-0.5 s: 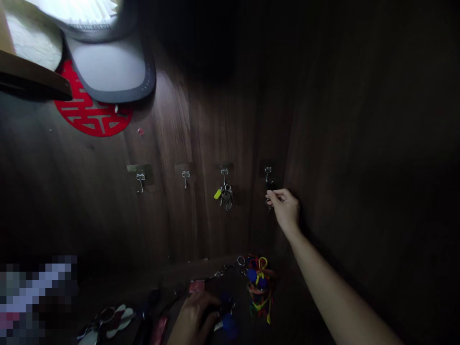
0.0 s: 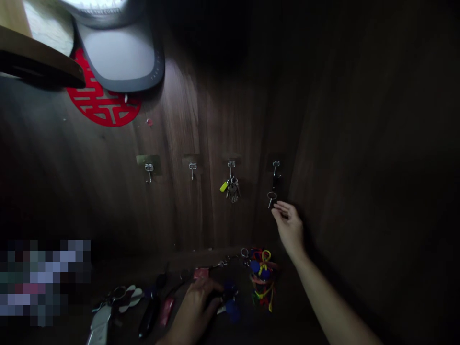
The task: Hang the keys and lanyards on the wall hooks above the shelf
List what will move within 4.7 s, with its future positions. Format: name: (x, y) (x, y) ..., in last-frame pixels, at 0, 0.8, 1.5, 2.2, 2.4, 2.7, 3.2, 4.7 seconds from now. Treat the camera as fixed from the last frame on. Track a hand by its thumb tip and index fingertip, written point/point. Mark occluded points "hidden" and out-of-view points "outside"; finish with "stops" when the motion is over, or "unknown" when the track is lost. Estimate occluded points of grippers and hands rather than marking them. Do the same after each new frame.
key ring with red card tag: (168, 307) (168, 307) (182, 296) (197, 284) (212, 289) (216, 294) (225, 291) (239, 289)
left hand: (218, 302)/(225, 297) (217, 303)/(223, 305) (180, 277)/(183, 268) (201, 268)/(197, 273) (210, 278)/(205, 279) (213, 278)/(213, 285) (225, 287)/(228, 300) (234, 308)/(239, 291)
right hand: (274, 208)/(276, 203) (238, 277)/(231, 274) (244, 271)/(238, 275) (241, 270)/(233, 272) (231, 275)/(224, 274) (224, 280)/(222, 288) (226, 277)/(220, 281) (246, 256)/(246, 257)

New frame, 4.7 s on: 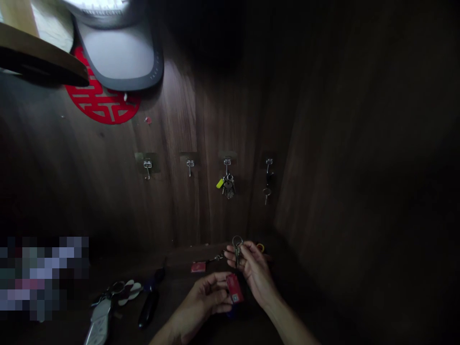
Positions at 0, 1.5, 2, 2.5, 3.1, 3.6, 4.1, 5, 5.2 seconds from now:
key ring with red card tag: (235, 276) (270, 199) (266, 201) stops
metal clip keychain with key and reddish tag: (207, 263) (207, 263) (207, 263) (207, 263) (213, 263) (211, 267) (214, 263) (210, 269) (211, 272)
left hand: (230, 292)/(235, 278) (195, 261)/(193, 256) (191, 266)/(192, 253) (202, 271)/(206, 262) (203, 280)/(211, 276) (187, 274)/(193, 270) (206, 274)/(213, 261) (212, 266)/(214, 271) (212, 266)/(218, 272)
right hand: (241, 246)/(242, 247) (271, 181)/(272, 185) (268, 217)/(270, 213) (230, 256)/(225, 251) (230, 262)/(222, 253) (228, 265)/(224, 264) (221, 260)/(219, 267) (213, 261)/(206, 262) (214, 262)/(211, 263)

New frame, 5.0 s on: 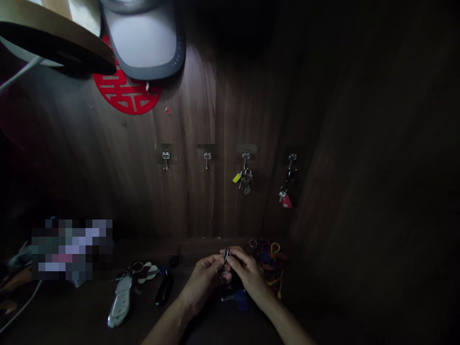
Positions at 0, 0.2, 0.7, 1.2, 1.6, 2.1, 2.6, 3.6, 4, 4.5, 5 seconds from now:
metal clip keychain with key and reddish tag: (225, 263) (226, 266) (232, 261) (243, 251) (281, 232) (293, 184) (289, 190) (286, 204) stops
blue and black keys with blue fob: (239, 297) (239, 297) (239, 297) (239, 297) (239, 297) (239, 297) (239, 297) (239, 297) (239, 297) (241, 296) (236, 285)
left hand: (227, 260)/(228, 265) (227, 260)/(233, 267) (225, 257)/(235, 261) (231, 267)/(232, 258) (227, 264)/(229, 259) (226, 263)/(228, 260) (226, 263)/(228, 260) (227, 267)/(229, 262) (226, 266)/(226, 261) (242, 310)/(247, 285) (230, 288)/(231, 285)
right hand: (228, 255)/(221, 255) (229, 257)/(225, 257) (239, 247)/(236, 248) (252, 240)/(249, 241) (284, 219)/(282, 225) (296, 170)/(298, 175) (282, 185)/(291, 187) (282, 229)/(285, 221) (273, 246)/(272, 241) (276, 256)/(270, 253) (264, 263)/(255, 264)

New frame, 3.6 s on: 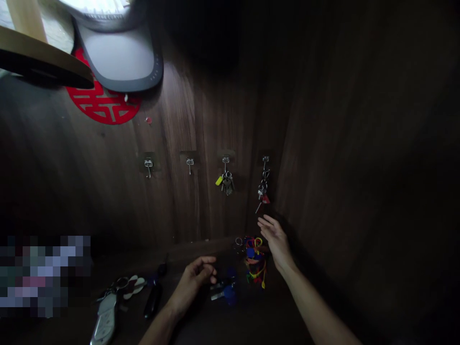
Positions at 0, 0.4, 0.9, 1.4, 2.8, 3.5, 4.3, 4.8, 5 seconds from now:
blue fob on silver clasp: (250, 253) (250, 253) (250, 253) (250, 253) (250, 253) (250, 253) (258, 265) (227, 275) (226, 277)
blue and black keys with blue fob: (227, 288) (227, 288) (228, 291) (224, 282) (208, 286) (216, 288) (198, 279) (185, 272) (185, 272)
left hand: (214, 265)/(216, 261) (213, 264)/(213, 261) (230, 304)/(233, 280) (218, 285)/(219, 282) (195, 273)/(192, 263) (216, 287)/(222, 278) (199, 277)/(213, 269) (218, 271)/(222, 260) (223, 277)/(226, 261)
right hand: (260, 223)/(263, 216) (254, 239)/(253, 235) (258, 249)/(252, 247) (247, 256)/(240, 259) (254, 251)/(248, 251) (255, 258)/(254, 262) (252, 262)/(251, 264) (229, 261)/(230, 265) (228, 262)/(229, 265)

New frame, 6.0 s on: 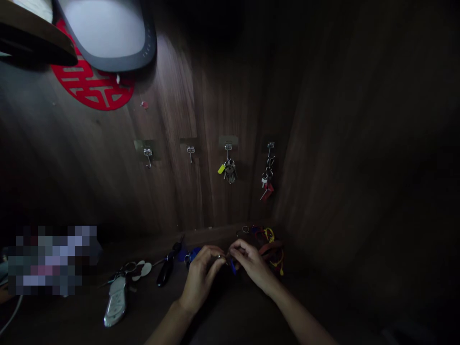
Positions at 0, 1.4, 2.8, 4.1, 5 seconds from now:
blue fob on silver clasp: (231, 263) (222, 260) (194, 176) stops
left hand: (223, 259)/(225, 261) (219, 252)/(220, 261) (174, 233)/(178, 233) (196, 246)/(198, 243) (198, 250)/(206, 246)
right hand: (230, 248)/(230, 254) (223, 261)/(224, 269) (190, 169)/(189, 175) (229, 256)/(222, 260) (251, 243)/(244, 245)

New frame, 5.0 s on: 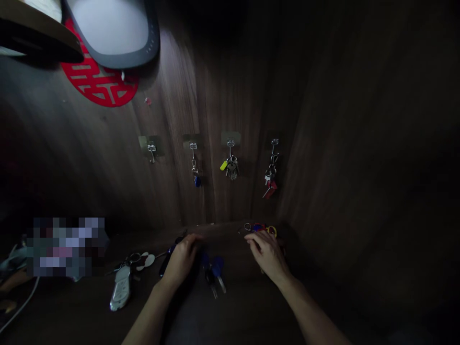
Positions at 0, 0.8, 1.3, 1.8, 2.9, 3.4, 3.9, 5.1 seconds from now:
black remote fob with keys: (167, 261) (172, 252) (174, 246) (189, 237) (192, 250) (206, 241) (201, 203) (194, 176)
left hand: (198, 244)/(207, 241) (192, 246)/(198, 242) (174, 245)/(172, 250) (183, 226)/(184, 233) (196, 235)/(197, 242) (179, 226)/(183, 227) (184, 227)/(188, 231) (183, 225)/(189, 231)
right hand: (252, 240)/(245, 241) (242, 246)/(235, 250) (242, 246)/(236, 250) (242, 245)/(235, 248) (199, 237)/(194, 239) (210, 224)/(206, 228) (201, 188)/(201, 192) (198, 173)/(197, 171)

